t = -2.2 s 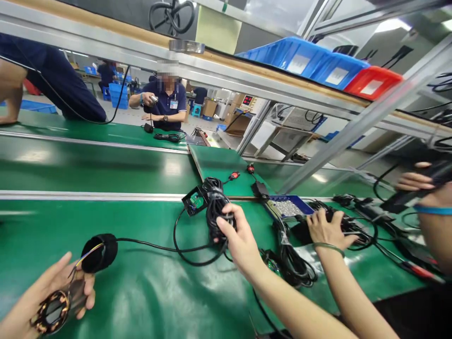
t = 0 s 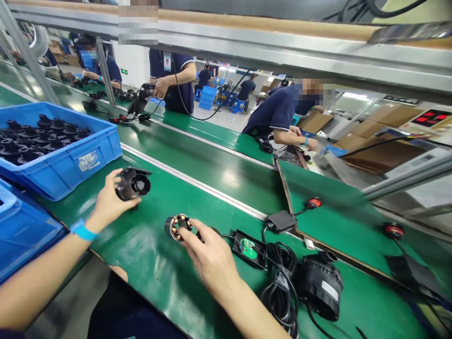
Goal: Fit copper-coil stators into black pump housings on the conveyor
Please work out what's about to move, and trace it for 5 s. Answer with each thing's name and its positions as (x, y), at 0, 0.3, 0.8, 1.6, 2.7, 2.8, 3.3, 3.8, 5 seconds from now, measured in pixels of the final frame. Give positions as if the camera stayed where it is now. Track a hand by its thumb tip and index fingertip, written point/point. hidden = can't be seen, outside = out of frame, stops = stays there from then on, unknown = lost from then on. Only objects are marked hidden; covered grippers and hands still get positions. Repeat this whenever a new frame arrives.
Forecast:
copper-coil stator: (178, 227) (162, 240) (155, 245) (164, 246) hidden hidden hidden hidden hidden
black ribbed end cap with cord: hidden hidden hidden (196, 247) (171, 241) (171, 245) (170, 246) (158, 255) (162, 260)
black pump housing: (132, 185) (152, 237) (152, 244) (160, 246) (152, 259) (153, 261) (163, 262) (173, 264) (176, 267)
left hand: (140, 200)/(121, 170) (162, 256)/(141, 216) (162, 263)/(143, 223) (163, 272)/(150, 223) (163, 275)/(159, 270) (165, 276)/(161, 273) (165, 269)/(167, 271) (165, 274)/(170, 215) (166, 282)/(170, 249)
right hand: (185, 240)/(177, 231) (175, 254)/(165, 240) (162, 259)/(161, 245) (183, 267)/(194, 217) (161, 264)/(171, 211) (163, 270)/(169, 213) (163, 274)/(168, 225) (155, 283)/(152, 234) (151, 288)/(187, 224)

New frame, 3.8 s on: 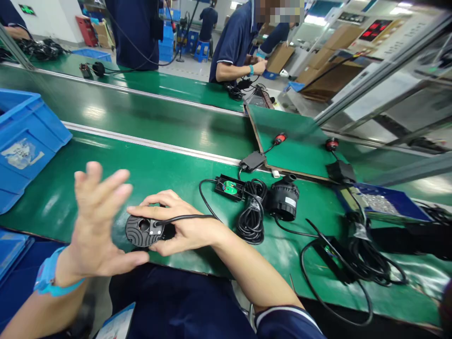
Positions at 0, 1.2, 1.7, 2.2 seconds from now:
black ribbed end cap with cord: (145, 229) (149, 232) (147, 229) (143, 214)
black pump housing: (162, 231) (166, 232) (164, 235) (140, 195)
left hand: (153, 243)/(136, 188) (159, 248)/(154, 219) (156, 245)/(145, 225) (126, 215)/(159, 208)
right hand: (149, 252)/(131, 213) (148, 257)/(166, 191) (148, 251)/(153, 214) (238, 237)/(242, 226)

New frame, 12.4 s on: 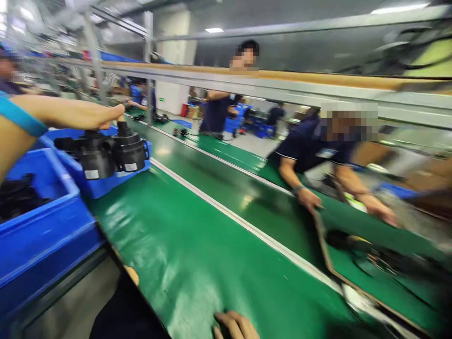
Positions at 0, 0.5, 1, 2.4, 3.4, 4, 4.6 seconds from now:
black pump housing: hidden (191, 199) (194, 198) (194, 198) (194, 198) (194, 198) (223, 220)
copper-coil stator: hidden (391, 275) (391, 275) (320, 264) (227, 260) (228, 255) (273, 258)
black ribbed end cap with cord: hidden (355, 245) (355, 245) (360, 251) (260, 278) (258, 283) hidden

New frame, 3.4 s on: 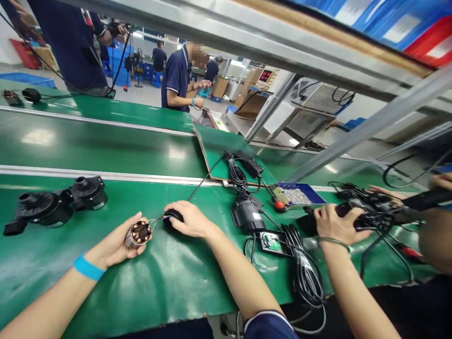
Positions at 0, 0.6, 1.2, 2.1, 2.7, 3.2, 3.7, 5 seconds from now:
black pump housing: (88, 192) (88, 192) (133, 194) (168, 216) (166, 216) (165, 211) (164, 208) (177, 218)
copper-coil stator: (139, 234) (143, 225) (168, 206) (174, 215) (172, 209) (177, 207) (175, 203) (179, 215)
black ribbed end cap with cord: (173, 220) (173, 225) hidden hidden hidden hidden hidden (195, 185)
left hand: (145, 215)/(146, 227) (126, 208)/(131, 205) (143, 202)/(126, 184) (177, 228)/(170, 206) (178, 221)/(164, 204) unknown
right hand: (170, 221)/(164, 212) (165, 233)/(161, 219) (170, 215)/(164, 209) (183, 220)/(177, 214) (180, 217)/(176, 211) (182, 211)/(179, 206) (179, 208)/(179, 209) (191, 196)/(201, 170)

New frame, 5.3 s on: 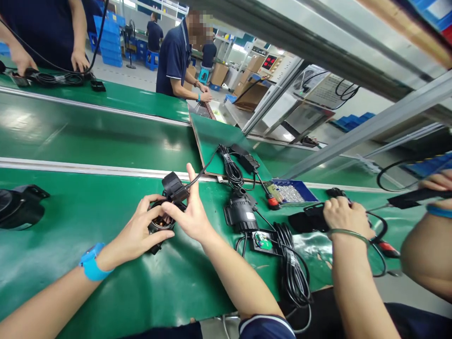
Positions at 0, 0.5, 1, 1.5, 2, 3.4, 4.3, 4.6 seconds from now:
black pump housing: (160, 220) (160, 220) (176, 223) (160, 233) (158, 235) (161, 250) (177, 246) (176, 248)
black ribbed end cap with cord: (174, 187) (176, 198) (192, 203) (183, 214) (170, 220) (165, 236) (172, 237) (172, 240)
left hand: (170, 229)/(172, 212) (167, 229)/(169, 218) (177, 231)/(186, 221) (158, 240)/(164, 237) (159, 247)/(166, 244) (147, 238)/(151, 189) (183, 254)/(180, 222) (181, 253)/(182, 230)
right hand: (165, 203)/(189, 166) (169, 213)/(169, 178) (195, 223)/(181, 187) (171, 241)/(191, 191) (170, 245)/(169, 196) (165, 263)/(162, 213) (160, 260)/(190, 205) (159, 261)/(190, 206)

